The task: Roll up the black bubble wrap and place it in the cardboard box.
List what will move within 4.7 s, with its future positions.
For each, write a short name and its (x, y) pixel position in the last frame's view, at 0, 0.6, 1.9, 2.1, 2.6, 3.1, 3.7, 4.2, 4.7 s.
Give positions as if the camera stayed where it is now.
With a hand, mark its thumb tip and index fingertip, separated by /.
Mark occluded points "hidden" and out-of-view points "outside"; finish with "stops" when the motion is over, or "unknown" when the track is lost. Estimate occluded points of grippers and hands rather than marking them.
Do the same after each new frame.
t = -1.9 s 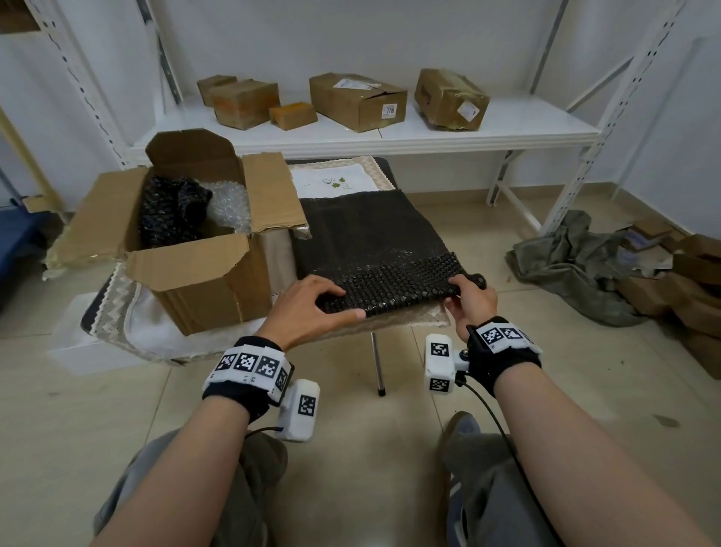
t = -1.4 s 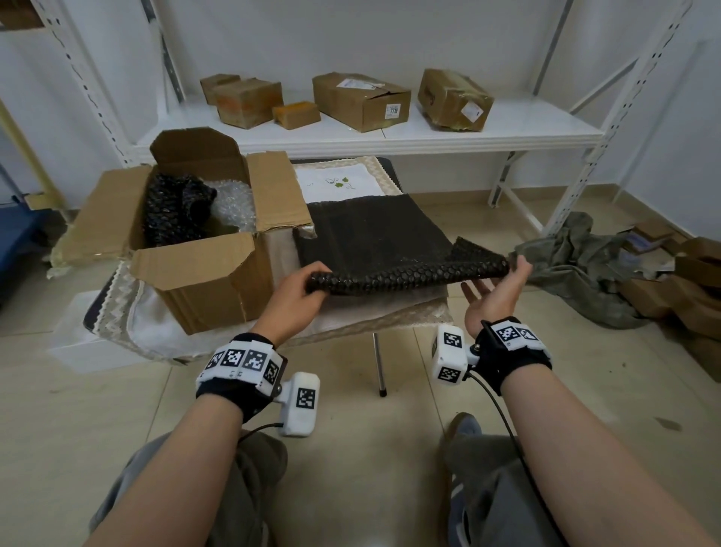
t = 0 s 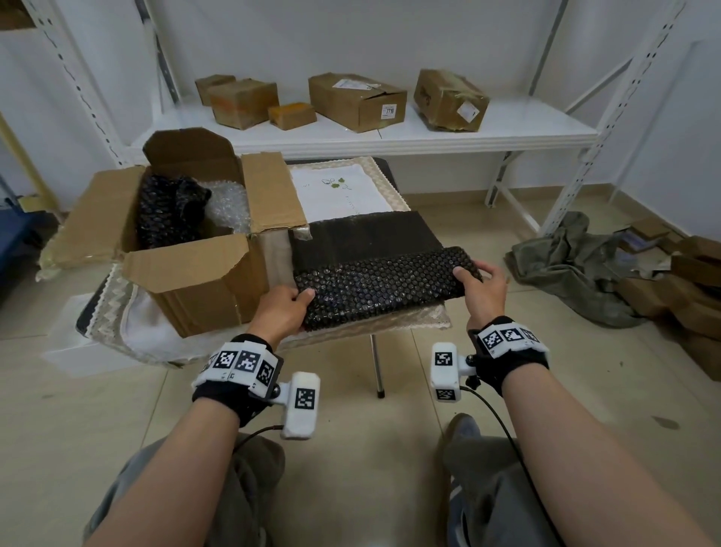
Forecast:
black bubble wrap sheet: (377, 271) (381, 266) (376, 264) (378, 259) (374, 253) (388, 265) (376, 272) (377, 280) (367, 278)
left hand: (313, 286)/(305, 313) (354, 309)/(335, 296) (326, 289)/(305, 250) (326, 301)/(323, 257) (351, 299)/(348, 273) (361, 270)/(325, 241) (373, 284)/(354, 255) (363, 272)/(363, 260) (344, 268)/(354, 257)
right hand: (457, 270)/(472, 264) (453, 280)/(472, 273) (422, 261)/(446, 248) (413, 265)/(433, 246) (403, 261)/(417, 257) (398, 266)/(398, 254) (394, 254)/(384, 256) (385, 257)/(385, 258) (388, 260)/(390, 251)

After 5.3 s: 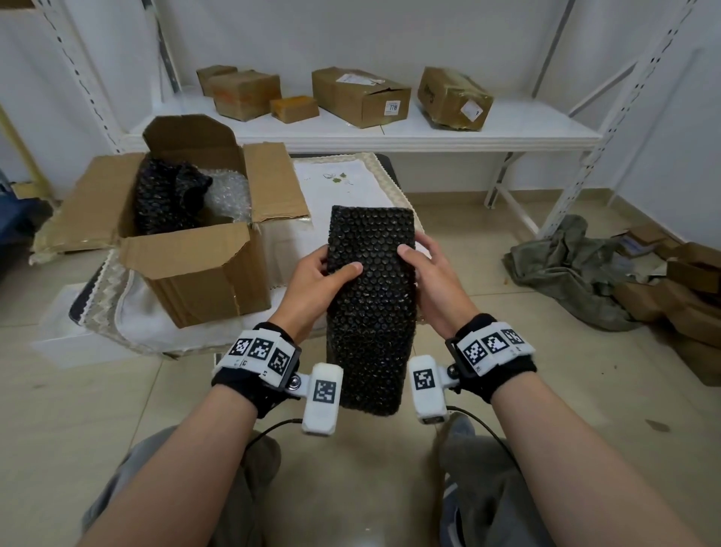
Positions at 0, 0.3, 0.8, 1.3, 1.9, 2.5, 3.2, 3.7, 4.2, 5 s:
black bubble wrap sheet: (371, 307) (380, 328) (393, 314) (369, 243) (282, 161) (166, 33) (158, 141) (177, 165) (193, 179) (192, 207)
left hand: (359, 263)/(353, 245) (351, 270)/(353, 256) (384, 292)/(385, 241) (345, 198)/(347, 127) (242, 97)/(254, 57) (136, 91)/(90, 23) (166, 191)/(155, 173) (169, 198)/(154, 199) (162, 184)/(186, 144) (153, 222)/(173, 168)
right hand: (398, 250)/(403, 234) (402, 261)/(420, 230) (424, 261)/(436, 198) (415, 158)/(419, 86) (276, 116)/(286, 10) (218, 34)/outside (196, 195)/(201, 172) (223, 222)/(222, 176) (206, 187)/(219, 151) (224, 230)/(203, 166)

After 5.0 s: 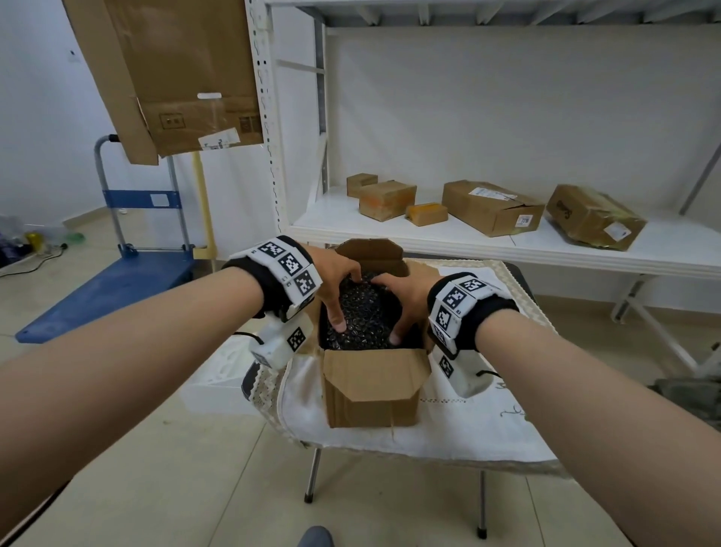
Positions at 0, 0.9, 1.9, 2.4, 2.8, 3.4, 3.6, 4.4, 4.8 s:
black bubble wrap sheet: (367, 316) (426, 273) (473, 340) (470, 365) (486, 322) (471, 339) (482, 342) (468, 344) (477, 344)
cardboard box with flaps: (372, 355) (423, 334) (482, 386) stops
left hand: (343, 330)/(356, 280) (386, 306)/(413, 255) (451, 365)/(458, 300) (448, 356)/(463, 336) (447, 338)/(461, 320) (448, 352)/(459, 315) (447, 353)/(460, 314) (447, 365)/(445, 316) (442, 374)/(451, 331)
right hand: (393, 343)/(377, 279) (469, 279)/(490, 248) (491, 362)/(489, 300) (475, 354)/(467, 351) (470, 372)/(455, 383) (513, 355)/(506, 361) (525, 313)/(513, 295) (487, 361)/(485, 300) (483, 291)/(449, 291)

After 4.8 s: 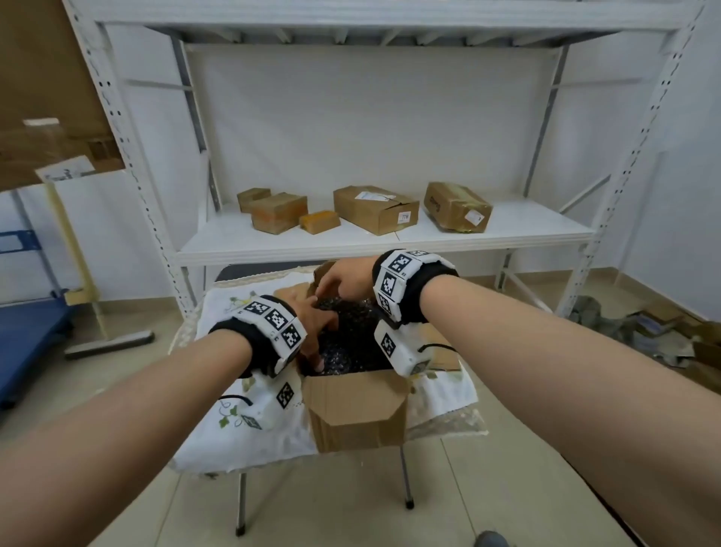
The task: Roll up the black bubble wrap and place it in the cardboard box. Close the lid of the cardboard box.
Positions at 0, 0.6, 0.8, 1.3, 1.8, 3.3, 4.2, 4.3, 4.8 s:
black bubble wrap sheet: (350, 337) (338, 342) (347, 339) (349, 335) (352, 342) (370, 335) (344, 339) (348, 336) (357, 332)
cardboard box with flaps: (356, 378) (356, 378) (356, 378) (356, 378) (359, 375) (364, 369) (362, 375) (363, 375) (370, 370)
left hand: (321, 371)/(330, 330) (324, 374)/(330, 337) (320, 369)/(327, 338) (319, 370)/(330, 337) (331, 368)/(333, 329) (346, 364)/(347, 302) (336, 359)/(313, 300) (333, 351)/(307, 305) (363, 295)/(349, 266)
right hand: (344, 289)/(320, 294) (348, 290)/(347, 299) (369, 304)/(367, 305) (362, 237)/(360, 229) (363, 306)/(352, 303) (414, 277)/(421, 260) (380, 343)/(368, 305) stops

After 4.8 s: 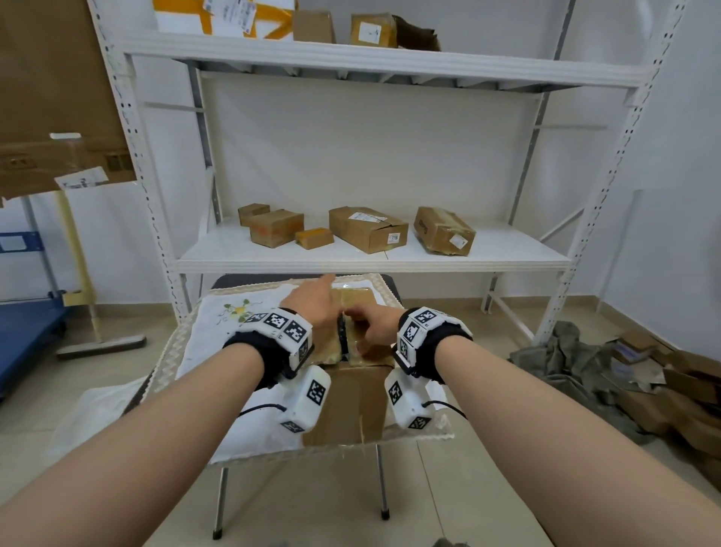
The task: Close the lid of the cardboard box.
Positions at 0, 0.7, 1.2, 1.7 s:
left hand: (343, 304)/(333, 278) (326, 328)/(302, 334) (328, 318)/(295, 325) (328, 320)/(299, 313)
right hand: (356, 351)/(348, 314) (343, 328)/(379, 299) (346, 321)/(374, 310) (345, 321)/(363, 312)

